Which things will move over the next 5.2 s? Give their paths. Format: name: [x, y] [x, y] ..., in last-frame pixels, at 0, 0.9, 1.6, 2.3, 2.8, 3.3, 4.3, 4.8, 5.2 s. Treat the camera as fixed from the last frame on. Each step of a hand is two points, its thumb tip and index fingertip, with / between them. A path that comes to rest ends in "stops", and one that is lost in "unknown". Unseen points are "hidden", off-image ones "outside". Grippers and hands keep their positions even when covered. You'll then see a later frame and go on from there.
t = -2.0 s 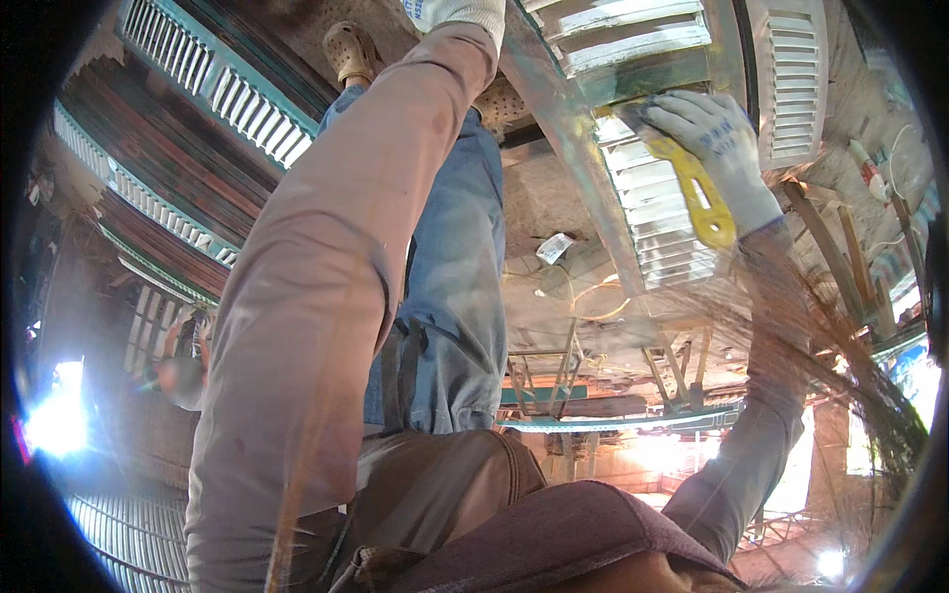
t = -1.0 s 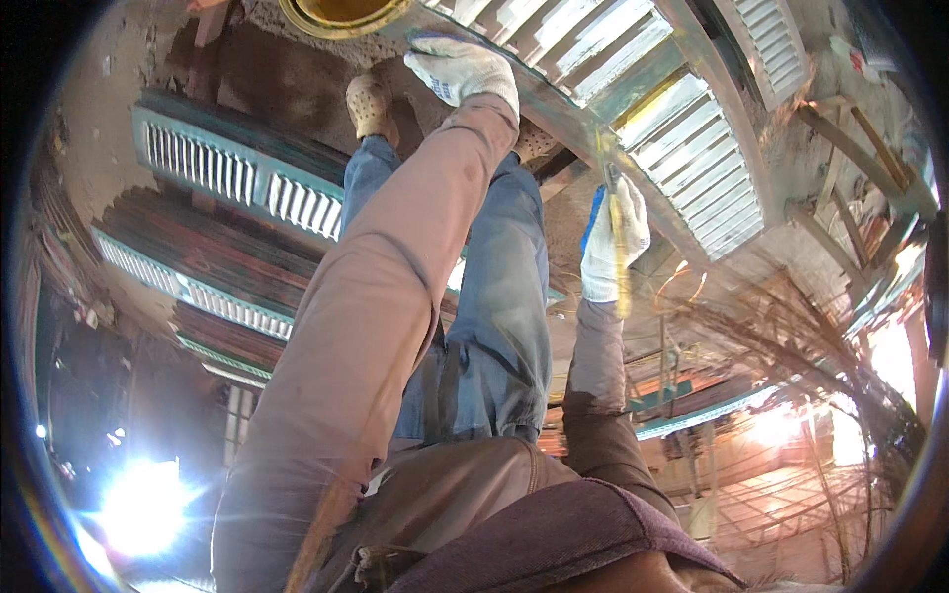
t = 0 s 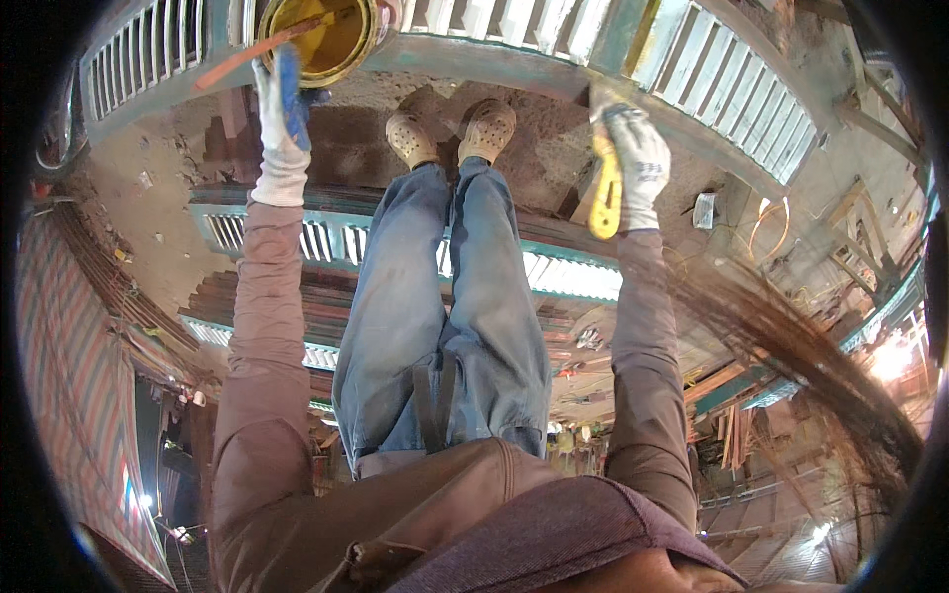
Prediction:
yellow-handled putty scraper: [605, 156] [606, 139] [491, 129] [397, 81] [561, 172] [445, 146] [399, 111] [513, 123] [488, 176]
orange stirring stick: [261, 50] [232, 19] [246, 7] [181, 99] [256, 44] stops
left hand: [294, 90]/[271, 56] [206, 34]/[203, 14] outside/[254, 1] [185, 92]/[194, 80] [307, 57]/[256, 24] [370, 222]/[347, 189] [366, 236]/[357, 221] [379, 240]/[370, 227] [382, 236]/[372, 224]
right hand: [615, 140]/[611, 118] [617, 123]/[614, 95] [442, 103]/[465, 80] [335, 73]/[361, 42] [539, 147]/[557, 126] [473, 128]/[475, 102] [407, 102]/[421, 76] [517, 94]/[506, 67] [493, 148]/[487, 123]

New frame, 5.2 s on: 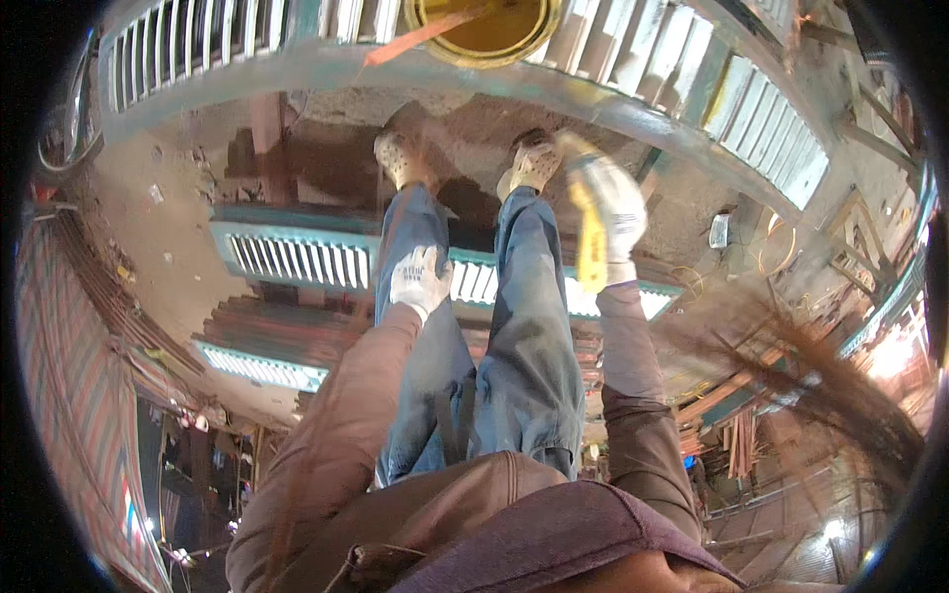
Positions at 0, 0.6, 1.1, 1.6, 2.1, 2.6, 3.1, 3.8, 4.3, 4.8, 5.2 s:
yellow-handled putty scraper: [586, 211] [482, 132] [563, 184] [523, 148] [577, 188] [564, 138] [527, 141] [491, 168] [453, 119] [469, 117] [447, 145]
right hand: [589, 185]/[588, 161] [501, 124]/[515, 96] [561, 151]/[565, 125] [529, 120]/[516, 92] [571, 157]/[575, 130] [554, 116]/[544, 86] [514, 116]/[504, 89] [477, 126]/[462, 104] [447, 87]/[432, 70] [456, 97]/[443, 72] [435, 112]/[419, 88]

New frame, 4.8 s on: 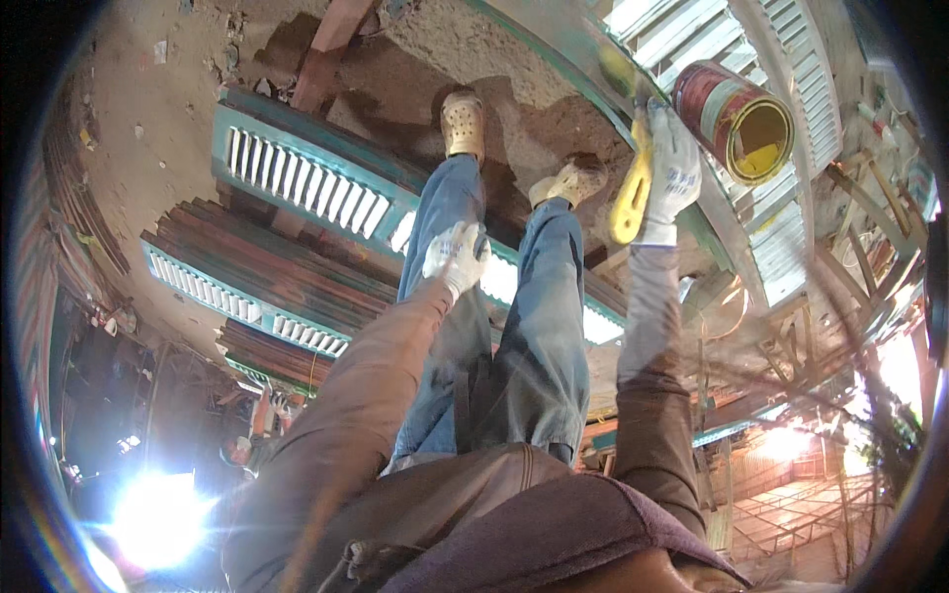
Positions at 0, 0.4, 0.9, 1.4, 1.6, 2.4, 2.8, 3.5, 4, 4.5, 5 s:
yellow-handled putty scraper: [641, 160] [605, 168] [573, 150] [574, 150] [564, 95] [535, 153] [543, 158] [618, 168] [626, 188] [662, 264] [706, 296]
open tin can of yellow putty: [734, 122] [734, 122] [734, 122] [734, 122] [734, 122] [734, 122] [734, 122] [734, 122] [734, 122] [734, 122] [709, 113]
orange stirring stick: [729, 134] [729, 134] [729, 134] [729, 134] [729, 134] [729, 134] [729, 134] [729, 134] [729, 134] [729, 134] [684, 109]
left hand: [485, 243]/[475, 228] [489, 248]/[478, 231] [490, 246]/[482, 232] [490, 244]/[483, 232] [489, 244]/[484, 233] [489, 239]/[482, 227] [491, 242]/[483, 232] [488, 234]/[477, 221] [493, 228]/[481, 215] [618, 156]/[593, 107] [674, 116]/[646, 81]
right hand: [636, 136]/[643, 112] [607, 133]/[611, 107] [576, 119]/[578, 85] [577, 116]/[583, 81] [576, 90]/[583, 53] [542, 119]/[540, 83] [560, 125]/[550, 97] [620, 143]/[615, 121] [630, 179]/[631, 157] [650, 253]/[660, 247] [697, 278]/[702, 272]

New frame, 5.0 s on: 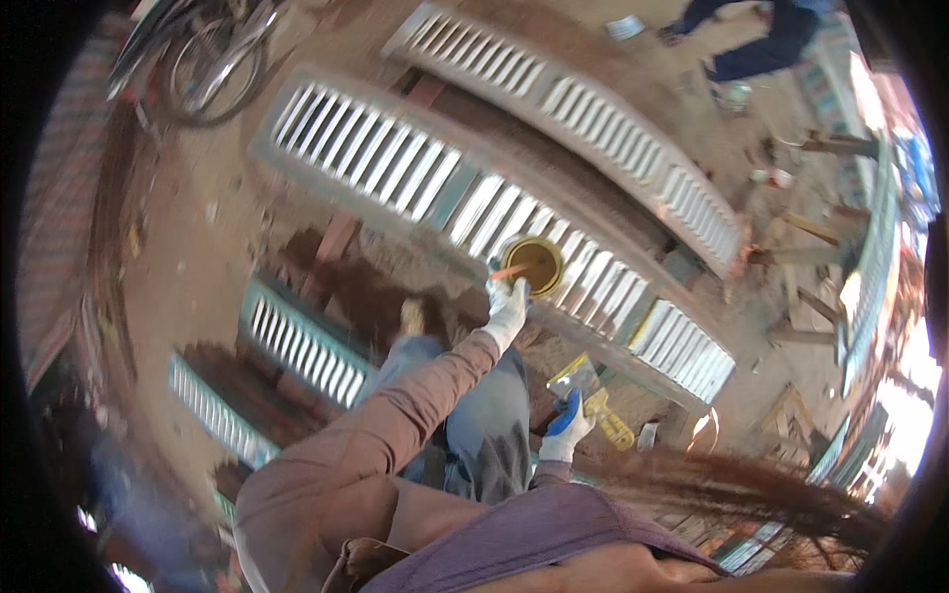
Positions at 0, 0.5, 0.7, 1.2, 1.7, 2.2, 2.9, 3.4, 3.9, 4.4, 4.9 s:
yellow-handled putty scraper: [595, 403] [619, 305] [562, 246] [517, 194] [533, 199] [502, 198] [510, 182] [491, 221] [504, 199] [477, 271] [487, 266]
open tin can of yellow putty: [532, 267] [385, 204] [352, 166] stops
orange stirring stick: [512, 271] [350, 230] [327, 188] stops
left hand: [521, 279]/[501, 263] [369, 220]/[373, 213] [345, 180]/[345, 175] [370, 255]/[381, 248] [370, 252]/[378, 255] [371, 248]/[380, 251] [374, 246]/[384, 248] [376, 245]/[383, 248] stops
right hand: [578, 390]/[589, 387] [595, 299]/[597, 289] [551, 235]/[542, 221] [507, 180]/[489, 176] [521, 184]/[501, 176] [497, 186]/[484, 175] [499, 186]/[482, 171] [479, 209]/[463, 204] [493, 189]/[480, 180] [472, 251]/[459, 244] [481, 247]/[466, 240]

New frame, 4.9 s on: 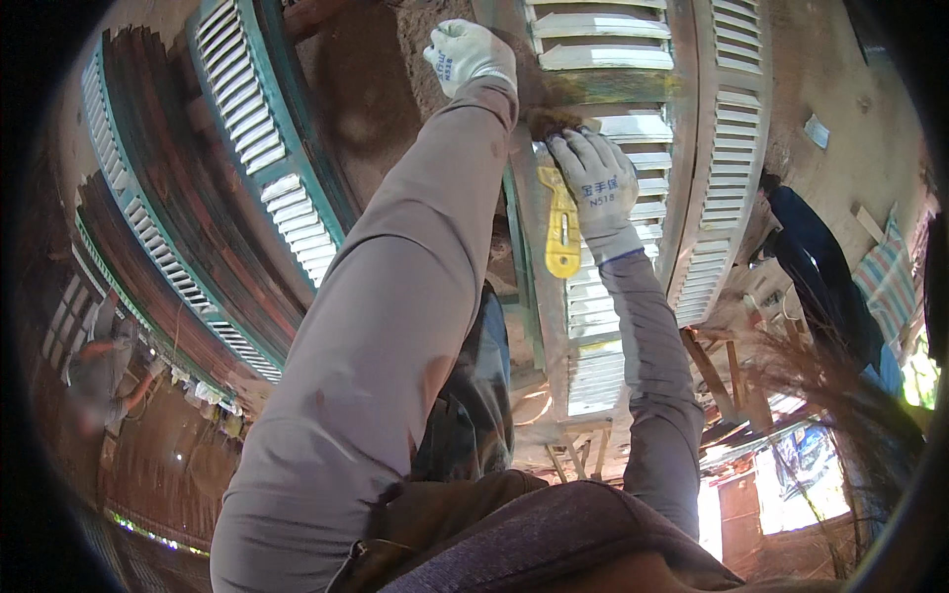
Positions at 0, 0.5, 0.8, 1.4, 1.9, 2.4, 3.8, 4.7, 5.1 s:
yellow-handled putty scraper: [556, 190] [562, 201] [557, 169] [574, 193] [615, 172] [671, 156] [705, 218] [688, 143] [686, 120]
left hand: [447, 30]/[451, 37] [448, 27]/[450, 36] [445, 28]/[448, 36] [440, 24]/[439, 29] [439, 26]/[442, 34] [443, 28]/[442, 36] [381, 88]/[375, 89] [352, 116]/[344, 114] [317, 121]/[316, 122]
right hand: [570, 162]/[563, 138] [578, 162]/[570, 140] [578, 146]/[571, 122] [595, 155]/[587, 142] [626, 134]/[630, 119] [667, 130]/[676, 116] [694, 199]/[696, 188] [695, 150]/[692, 142] [698, 130]/[692, 120]

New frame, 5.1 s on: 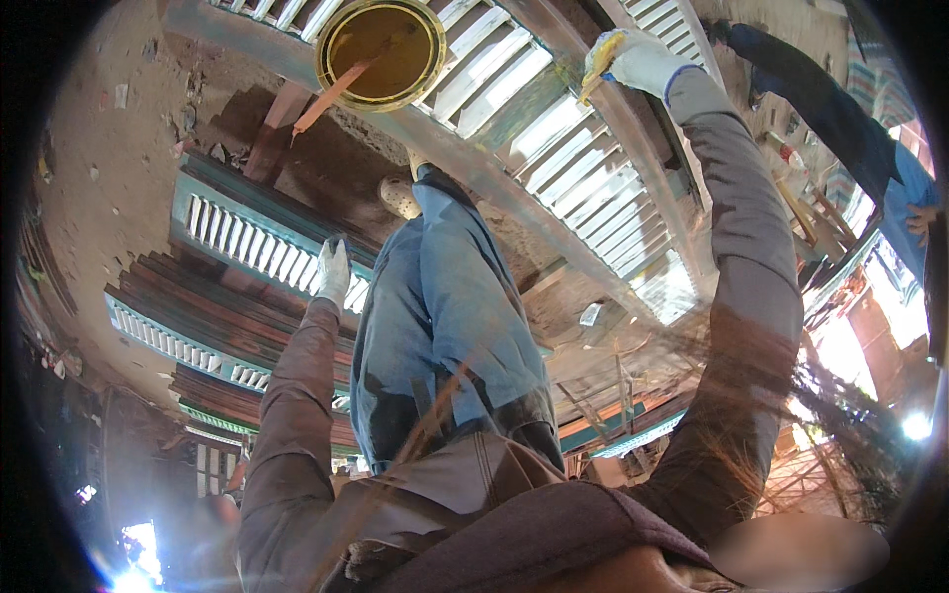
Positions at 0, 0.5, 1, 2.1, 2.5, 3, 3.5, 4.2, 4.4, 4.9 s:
yellow-handled putty scraper: [599, 65] [613, 59] [630, 197] [503, 165] [669, 294] [666, 293] [645, 260] [370, 405] [309, 401] [367, 362]
open tin can of yellow putty: [381, 53] [381, 53] [381, 53] [381, 53] [381, 53] [381, 53] [381, 53] [381, 53] [398, 55] [410, 57]
left hand: [340, 240]/[339, 238] [349, 239]/[349, 235] [327, 287]/[329, 282] [308, 288]/[314, 292] [258, 238]/[265, 241] [196, 264]/[205, 266] [171, 323]/[170, 317] [254, 85]/[314, 9] [327, 106]/[394, 70] [425, 67]/[444, 51]
right hand: [613, 67]/[604, 61] [633, 82]/[627, 64] [633, 215]/[640, 192] [517, 179]/[519, 162] [654, 293]/[654, 281] [665, 277]/[666, 280] [638, 254]/[637, 246] [378, 403]/[388, 378] [309, 393]/[324, 369] [366, 352]/[383, 333]

